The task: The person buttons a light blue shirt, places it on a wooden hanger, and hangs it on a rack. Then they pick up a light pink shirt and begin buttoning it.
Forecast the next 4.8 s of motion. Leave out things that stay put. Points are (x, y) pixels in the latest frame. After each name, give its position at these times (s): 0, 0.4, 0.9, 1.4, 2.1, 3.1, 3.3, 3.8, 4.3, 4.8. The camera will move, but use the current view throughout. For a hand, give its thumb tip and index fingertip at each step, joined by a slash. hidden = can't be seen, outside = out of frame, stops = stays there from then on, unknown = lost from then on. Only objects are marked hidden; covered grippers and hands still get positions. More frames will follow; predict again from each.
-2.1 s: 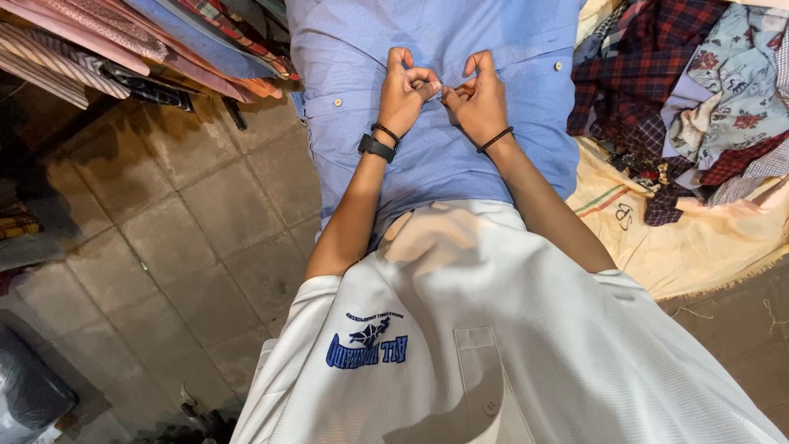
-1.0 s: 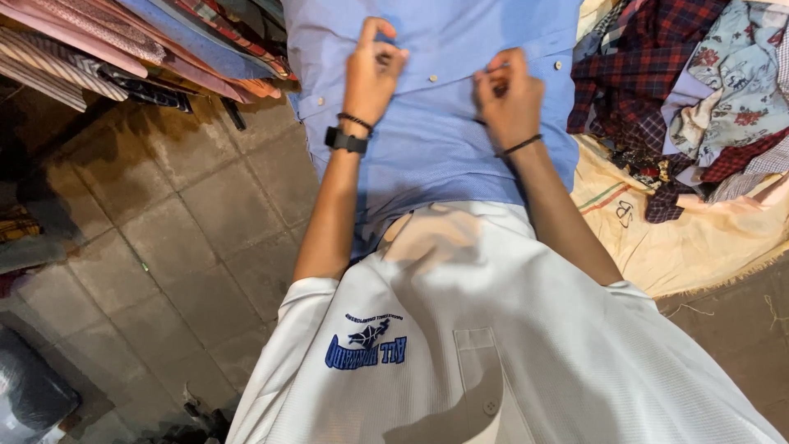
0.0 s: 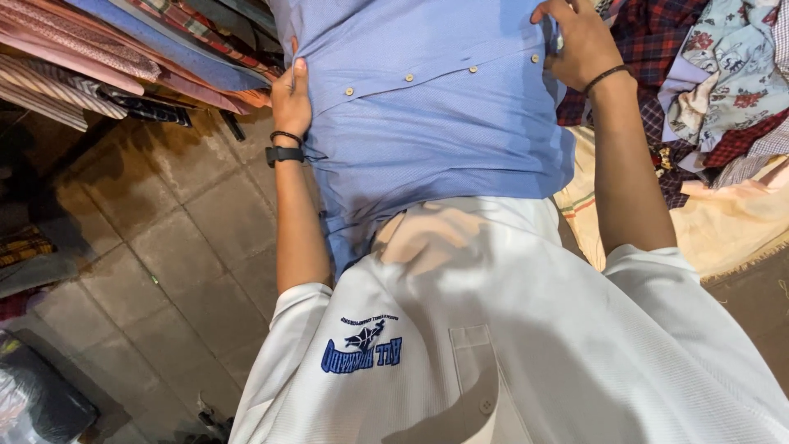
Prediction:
left hand: (300, 62)/(308, 84) (280, 83)/(275, 106) (276, 82)/(271, 106) (404, 91)/(394, 63) (414, 59)/(415, 68) (418, 77)/(425, 76) (421, 78)/(427, 78) (420, 79)/(426, 79) (421, 82)/(426, 82) (421, 81)/(425, 76)
right hand: (548, 58)/(537, 19) (535, 54)/(526, 43) (583, 41)/(565, 30) (610, 39)/(600, 29) (429, 98)/(434, 94) stops

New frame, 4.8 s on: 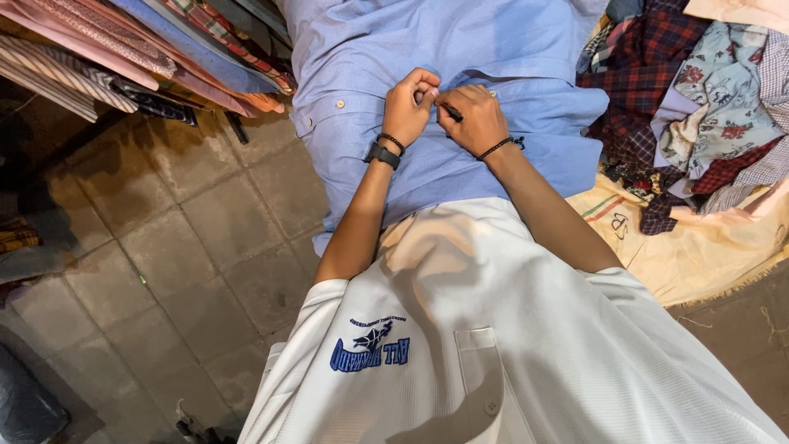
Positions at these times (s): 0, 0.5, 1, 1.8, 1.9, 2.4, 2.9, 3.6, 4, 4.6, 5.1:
light blue button-up shirt: (438, 111) (438, 111) (437, 111) (446, 91) stops

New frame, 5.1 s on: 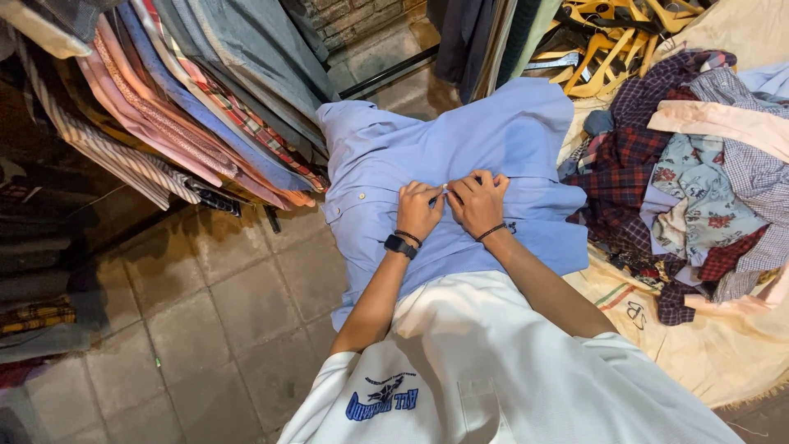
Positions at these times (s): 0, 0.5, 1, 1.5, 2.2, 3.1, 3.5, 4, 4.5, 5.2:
left hand: (443, 196)/(444, 190) (443, 196)/(444, 183) (446, 195)/(447, 190) (490, 175)/(492, 175) (488, 161)/(492, 162) (481, 145)/(483, 139) (491, 149)/(489, 140) (494, 164)/(499, 160) (496, 177)/(502, 173) (492, 171)/(502, 172)
right hand: (448, 189)/(451, 187) (449, 188)/(449, 186) (464, 188)/(474, 178) (530, 180)/(532, 166) (549, 160)/(547, 151) (497, 189)/(499, 186) (510, 185)/(509, 175) (501, 185)/(504, 179) stops

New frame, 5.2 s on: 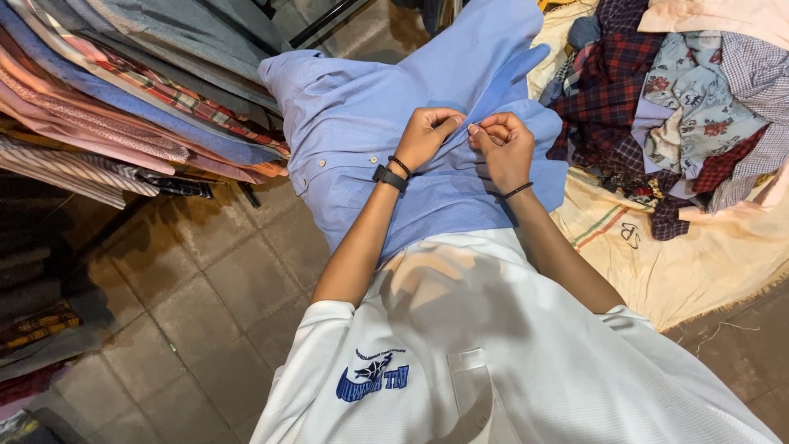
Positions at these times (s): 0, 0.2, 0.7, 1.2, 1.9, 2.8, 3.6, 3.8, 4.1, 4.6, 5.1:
light blue button-up shirt: (417, 143) (416, 143) (418, 143) (416, 144) (420, 143) (423, 141) (423, 141) (428, 140) (425, 143) (400, 113) outside
wooden hanger: hidden hidden hidden hidden hidden hidden hidden hidden hidden (254, 80) outside
left hand: (460, 118)/(472, 117) (464, 128)/(470, 121) (472, 136)/(474, 125) (475, 138)/(476, 127) (472, 141)/(471, 136) (444, 128)/(442, 130) (309, 195)/(319, 212) (322, 206)/(328, 222) (330, 222)/(321, 237) (273, 138)/(276, 157) outside
right hand: (476, 129)/(483, 122) (474, 130)/(481, 124) (476, 130)/(488, 121) (483, 132)/(500, 121) (482, 129)/(497, 107) (567, 115)/(581, 104) (555, 57)/(558, 74) (559, 55)/(562, 67) (519, 83)/(535, 85) outside (387, 121)/(374, 92)

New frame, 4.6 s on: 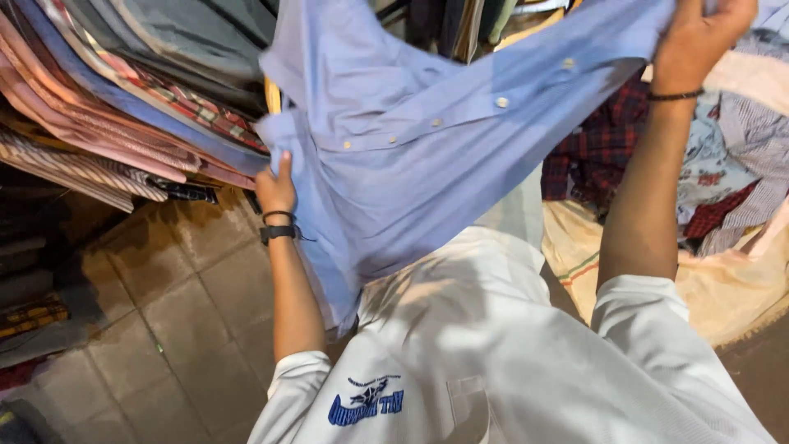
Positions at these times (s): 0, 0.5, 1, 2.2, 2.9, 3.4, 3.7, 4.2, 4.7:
light blue button-up shirt: (413, 142) outside outside outside outside outside outside outside outside
wooden hanger: (272, 96) (340, 8) outside outside outside outside outside outside outside
left hand: (286, 153)/(287, 170) outside outside outside outside outside outside outside outside
right hand: outside (401, 149)/(390, 120) outside outside outside outside outside outside outside

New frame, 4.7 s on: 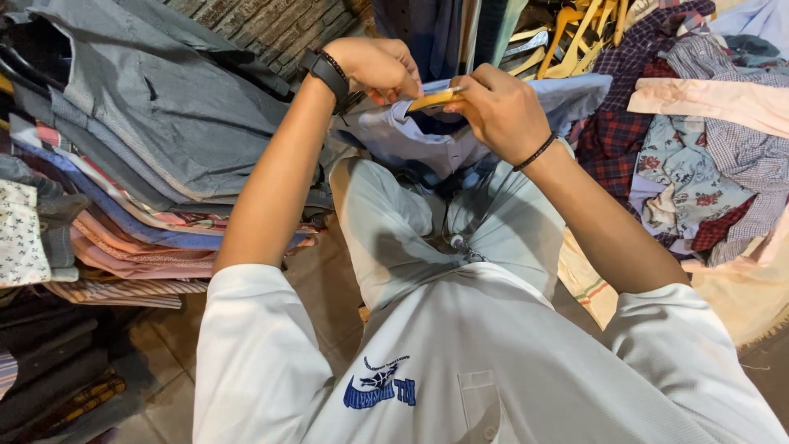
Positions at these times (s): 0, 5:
light blue button-up shirt: (444, 142) (433, 92)
wooden hanger: (441, 97) outside
left hand: (423, 93)/(414, 103) (401, 23)/(393, 8)
right hand: (446, 99)/(456, 90) outside

